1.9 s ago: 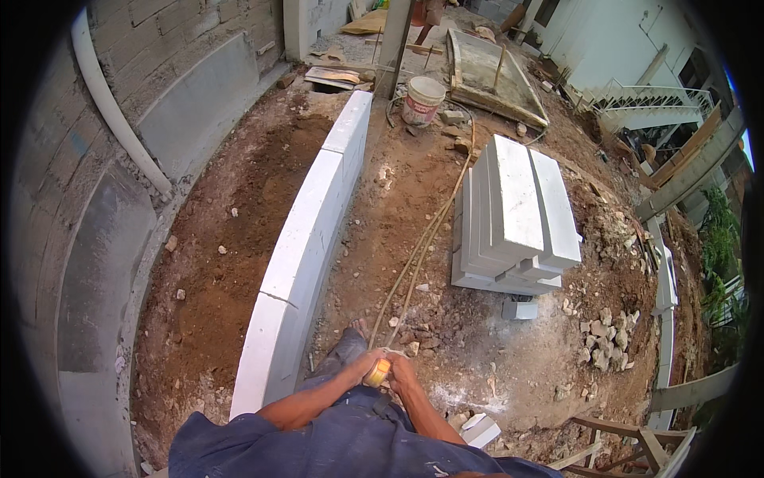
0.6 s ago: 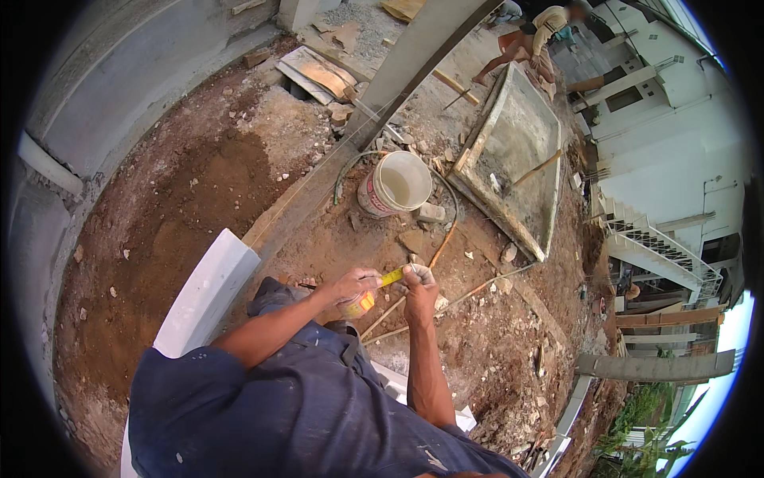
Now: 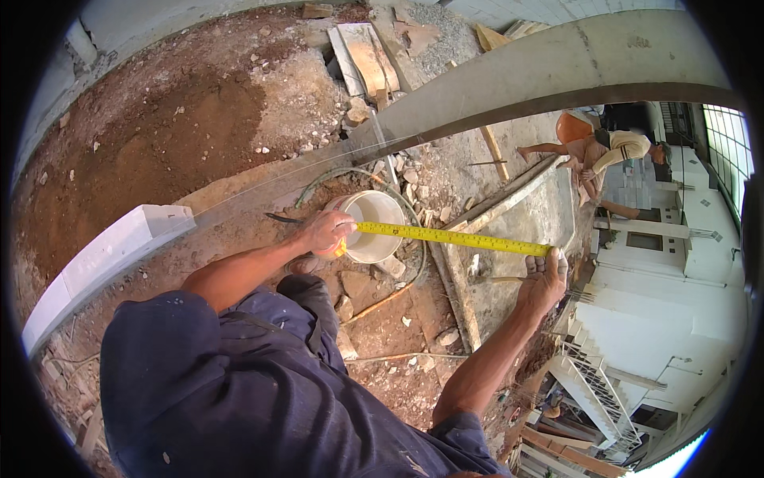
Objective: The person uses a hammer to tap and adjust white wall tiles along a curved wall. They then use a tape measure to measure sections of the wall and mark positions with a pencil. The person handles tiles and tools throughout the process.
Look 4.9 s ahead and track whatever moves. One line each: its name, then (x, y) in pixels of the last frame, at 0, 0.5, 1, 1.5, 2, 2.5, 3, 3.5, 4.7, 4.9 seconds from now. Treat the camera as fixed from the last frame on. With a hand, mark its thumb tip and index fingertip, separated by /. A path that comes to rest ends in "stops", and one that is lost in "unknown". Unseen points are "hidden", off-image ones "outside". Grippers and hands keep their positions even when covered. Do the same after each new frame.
orange tape measure with yellow blade: (430, 235) (437, 155) (436, 142) stops
left hand: (353, 233)/(354, 231) (399, 164)/(396, 168) (415, 149)/(412, 153) (424, 148)/(420, 155) stops
right hand: (557, 252)/(556, 248) (514, 139)/(521, 141) (490, 127)/(501, 132) (492, 123)/(505, 127) (474, 125)/(489, 130) (482, 126)/(489, 125) (483, 127)/(487, 125) (481, 130)/(487, 122) (487, 135)/(484, 119) (475, 134)/(468, 121)

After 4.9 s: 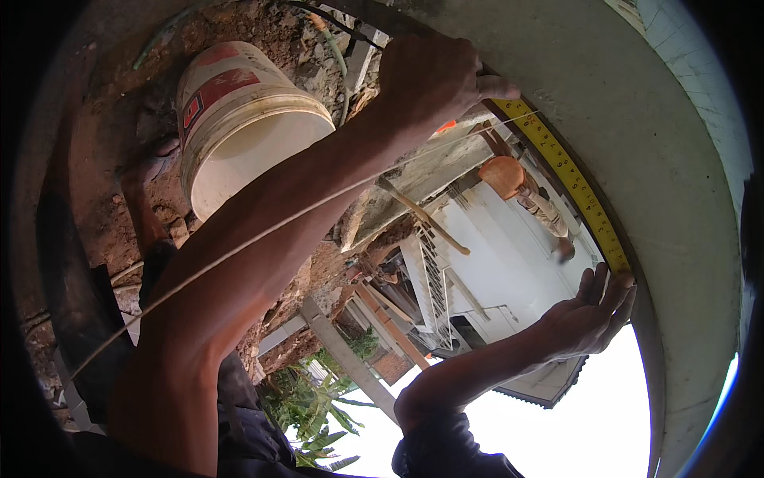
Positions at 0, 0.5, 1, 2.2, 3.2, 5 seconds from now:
orange tape measure with yellow blade: (559, 160) (544, 167) (539, 165) (618, 294) (621, 285) (611, 374)
left hand: (506, 99)/(463, 83) (485, 84)/(437, 79) (477, 81)/(430, 78) (600, 237)/(544, 210) (608, 237)/(562, 215) (599, 329)/(556, 303)
right hand: (613, 282)/(637, 264) (614, 269)/(613, 266) (605, 266)/(604, 265) (641, 373)/(640, 366) (651, 369)/(644, 359) (623, 422)/(625, 413)

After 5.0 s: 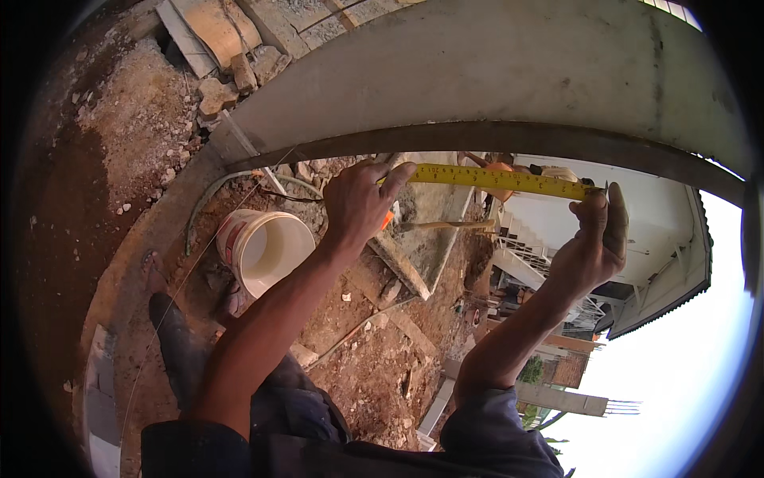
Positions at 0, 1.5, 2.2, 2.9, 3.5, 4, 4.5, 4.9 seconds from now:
orange tape measure with yellow blade: (477, 177) (540, 134) (542, 134) (529, 134) (566, 171) (657, 152) stops
left hand: (410, 168)/(380, 188) (469, 128)/(441, 146) (474, 125)/(439, 140) (452, 125)/(418, 143) (485, 147)/(447, 158) (607, 133)/(561, 139) (599, 129)/(558, 141) (601, 127)/(557, 139)
right hand: (600, 196)/(605, 188) (656, 153)/(655, 150) (657, 154)/(654, 151) (627, 151)/(626, 148) (660, 206)/(656, 201) (724, 180)/(721, 175) (722, 175)/(718, 169) (720, 173)/(717, 167)

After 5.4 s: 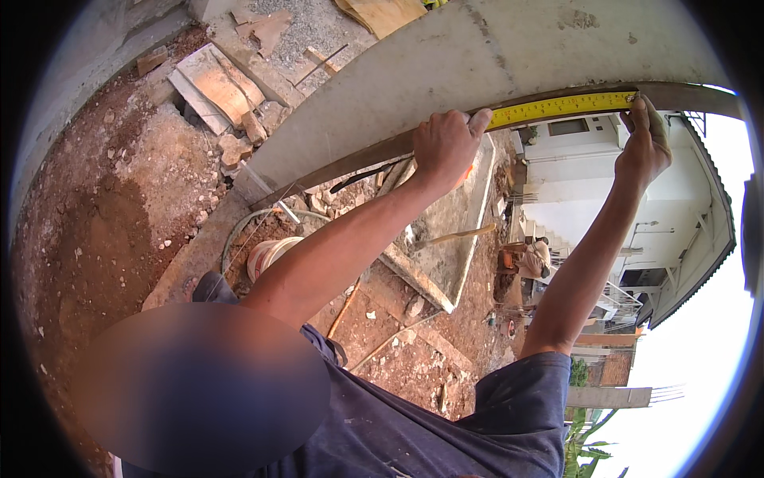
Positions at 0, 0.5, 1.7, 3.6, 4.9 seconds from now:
orange tape measure with yellow blade: (547, 109) (548, 107) (537, 110) (478, 196) (640, 94)
left hand: (489, 115)/(464, 140) (488, 115)/(461, 136) (481, 114)/(455, 130) (431, 213)/(399, 223) (604, 94)/(569, 98)

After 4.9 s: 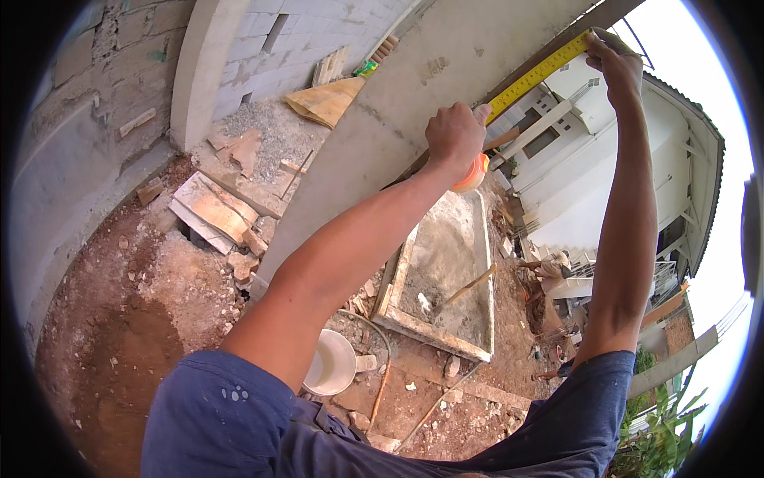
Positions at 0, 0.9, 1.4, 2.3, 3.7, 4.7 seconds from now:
orange tape measure with yellow blade: (521, 86) (524, 81) (523, 80) (521, 80) (519, 82) (435, 283)
left hand: (489, 109)/(466, 130) (493, 107)/(474, 124) (493, 103)/(470, 123) (484, 104)/(469, 124) (475, 106)/(463, 131) (391, 306)/(386, 328)
right hand: (588, 34)/(592, 32) (585, 26)/(586, 23) (584, 27)/(585, 22) (580, 27)/(586, 27) (583, 32)/(583, 32) (550, 187)/(546, 172)

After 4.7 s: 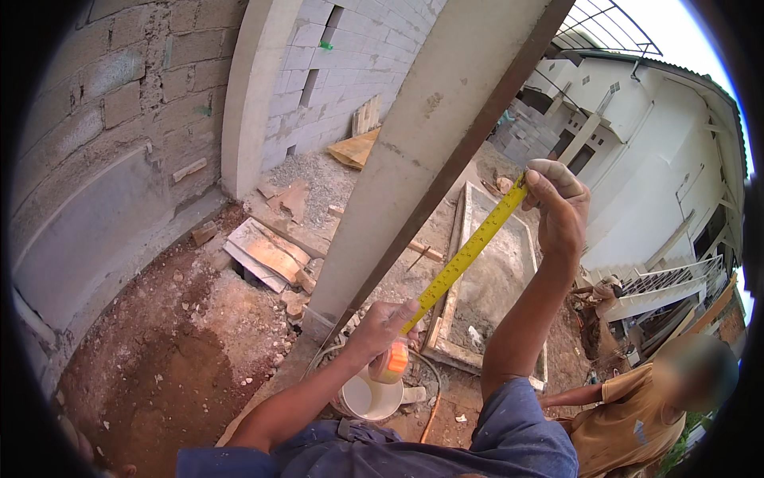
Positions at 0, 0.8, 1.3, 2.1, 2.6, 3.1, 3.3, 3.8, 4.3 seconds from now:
orange tape measure with yellow blade: (448, 275) (343, 436) outside hidden hidden hidden hidden hidden hidden
left hand: (414, 302)/(414, 328) (360, 463)/(372, 461) outside unknown
right hand: (531, 174)/(528, 164) (298, 335)/(284, 327) (172, 421)/(163, 409) unknown

